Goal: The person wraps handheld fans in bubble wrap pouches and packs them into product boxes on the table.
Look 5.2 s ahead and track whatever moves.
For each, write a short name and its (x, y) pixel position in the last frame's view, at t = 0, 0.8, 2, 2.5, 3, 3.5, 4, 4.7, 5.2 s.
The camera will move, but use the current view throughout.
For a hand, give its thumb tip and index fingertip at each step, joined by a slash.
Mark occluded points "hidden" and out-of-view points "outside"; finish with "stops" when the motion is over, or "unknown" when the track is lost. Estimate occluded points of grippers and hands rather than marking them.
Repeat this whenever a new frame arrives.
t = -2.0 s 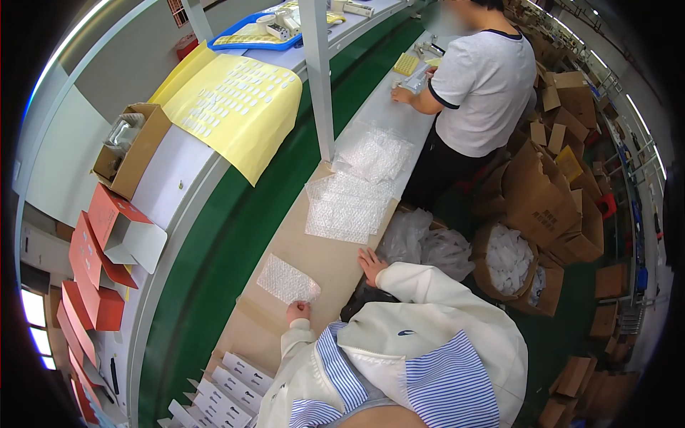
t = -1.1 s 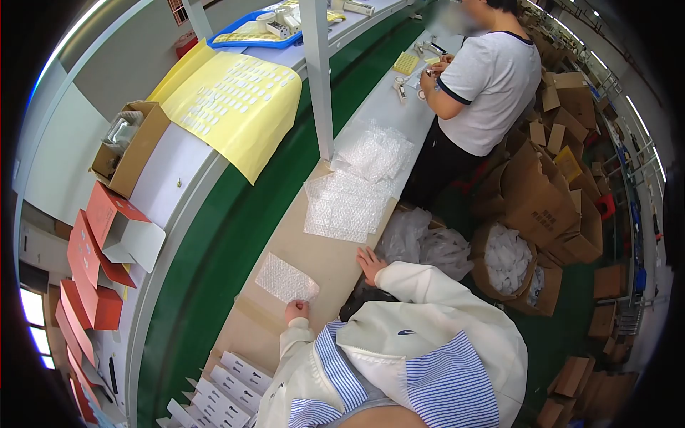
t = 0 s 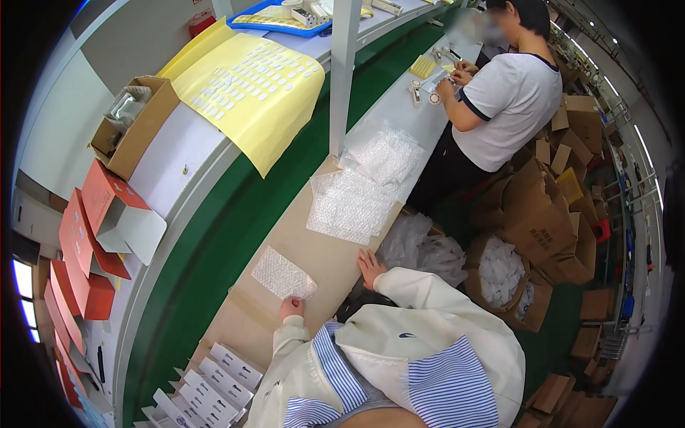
bubble wrap pouch: (283, 275) (283, 275) (282, 276) (282, 276) (281, 276) (281, 276) (267, 283) (270, 314) (263, 302)

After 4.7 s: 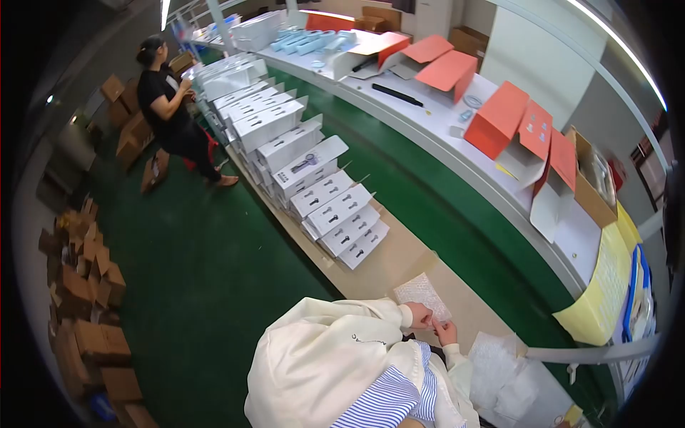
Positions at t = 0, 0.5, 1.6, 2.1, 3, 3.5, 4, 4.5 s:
bubble wrap pouch: (422, 299) (440, 297) (436, 298) (435, 299) (435, 299) (435, 298) (438, 295) (443, 306)
left hand: (426, 324)/(423, 320) (427, 306)/(428, 295) (426, 300)/(427, 295) (420, 305)/(419, 301) (423, 307)/(422, 305) (421, 310)/(421, 304) (423, 309)/(425, 302) (425, 312)/(427, 305)
right hand: (433, 321)/(435, 324) (442, 314)/(446, 314) (447, 320)/(449, 318) (444, 320)/(447, 321) stops

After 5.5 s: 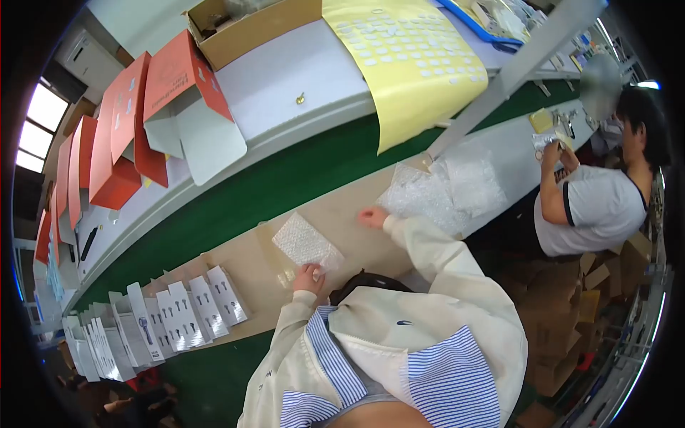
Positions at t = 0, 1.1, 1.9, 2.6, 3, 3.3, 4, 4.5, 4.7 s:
bubble wrap pouch: (306, 244) (267, 260) (260, 264) (247, 268) (244, 274) (267, 274) (283, 260) (296, 289) (299, 301)
white handheld fan: hidden (299, 170) (260, 311) (240, 283) (231, 248) (240, 245) (150, 305) (184, 427) outside
left hand: (320, 274)/(317, 268) (291, 264)/(286, 264) (294, 279)/(291, 277) (286, 287)/(284, 260) (287, 285)/(281, 260) (290, 281)/(278, 258) (298, 268)/(288, 245) (279, 283)/(287, 272) (269, 293)/(267, 280)
right hand: (360, 218)/(361, 217) (350, 177)/(349, 157) (320, 278)/(311, 266) (317, 269)/(303, 263) (310, 265)/(293, 261) (314, 264)/(295, 260) (290, 259)/(284, 244) (300, 299)/(290, 273) (300, 304)/(292, 281)

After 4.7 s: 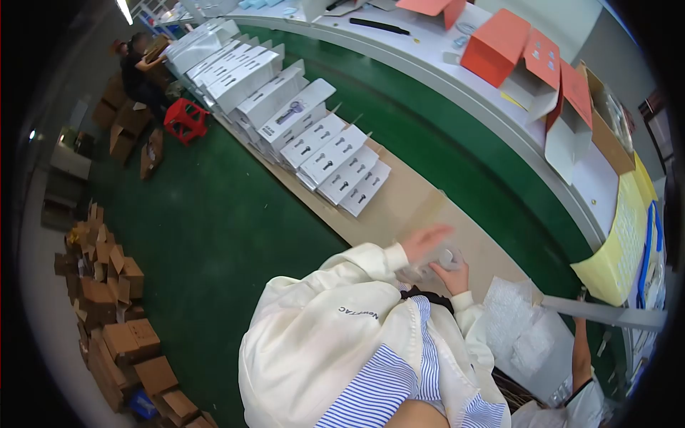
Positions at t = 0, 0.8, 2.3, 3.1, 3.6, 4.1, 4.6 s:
bubble wrap pouch: (432, 264) (445, 275) (461, 270) (447, 243) hidden hidden hidden
white handheld fan: (440, 261) (451, 276) (461, 270) (447, 243) hidden hidden hidden
white product box: (366, 188) (391, 218) (432, 259) (444, 235) (467, 162) (459, 162) (452, 161)
left hand: (438, 237)/(444, 229) (379, 235)/(389, 211) (432, 256)/(430, 249) (439, 259)/(447, 229) (482, 172)/(472, 148) (490, 161)/(480, 146) (469, 173)/(458, 154)
right hand: (433, 268)/(446, 250) (446, 278)/(461, 271) (463, 284)/(475, 265) (450, 277)/(452, 262) (463, 318)/(471, 314) (453, 343)/(458, 340) (473, 333)/(485, 326)

